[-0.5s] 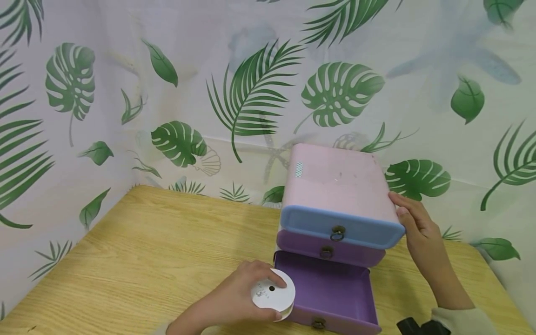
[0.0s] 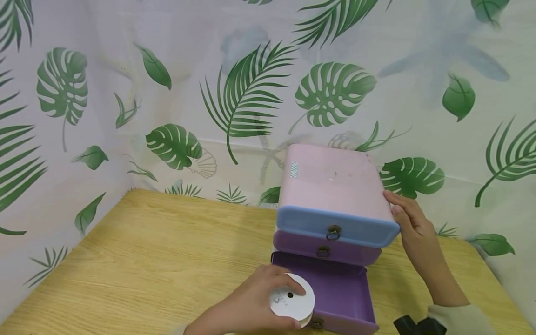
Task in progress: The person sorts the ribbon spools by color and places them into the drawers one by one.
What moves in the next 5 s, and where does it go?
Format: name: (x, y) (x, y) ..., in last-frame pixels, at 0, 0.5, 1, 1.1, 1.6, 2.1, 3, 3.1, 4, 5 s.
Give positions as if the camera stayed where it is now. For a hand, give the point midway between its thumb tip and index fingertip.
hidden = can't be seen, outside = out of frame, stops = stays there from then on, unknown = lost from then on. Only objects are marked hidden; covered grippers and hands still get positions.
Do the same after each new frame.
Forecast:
white ribbon spool: (291, 300) (308, 296) (313, 286) (313, 286) (313, 284) (310, 286) (297, 292) stops
left hand: (307, 300) (322, 296) (326, 286) (326, 284) (326, 283) (324, 282) (329, 290) (330, 292) (309, 317) (304, 320)

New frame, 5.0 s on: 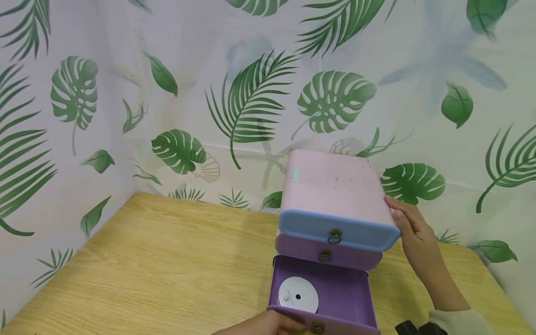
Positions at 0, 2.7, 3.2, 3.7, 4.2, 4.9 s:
white ribbon spool: (298, 297) (298, 297) (300, 277) (301, 267) hidden hidden
purple drawer with ring pull: (323, 299) (322, 296) (323, 289) (323, 282) (322, 278) (322, 275)
left hand: (306, 324) (326, 321) (328, 308) (328, 293) (328, 283) (328, 277)

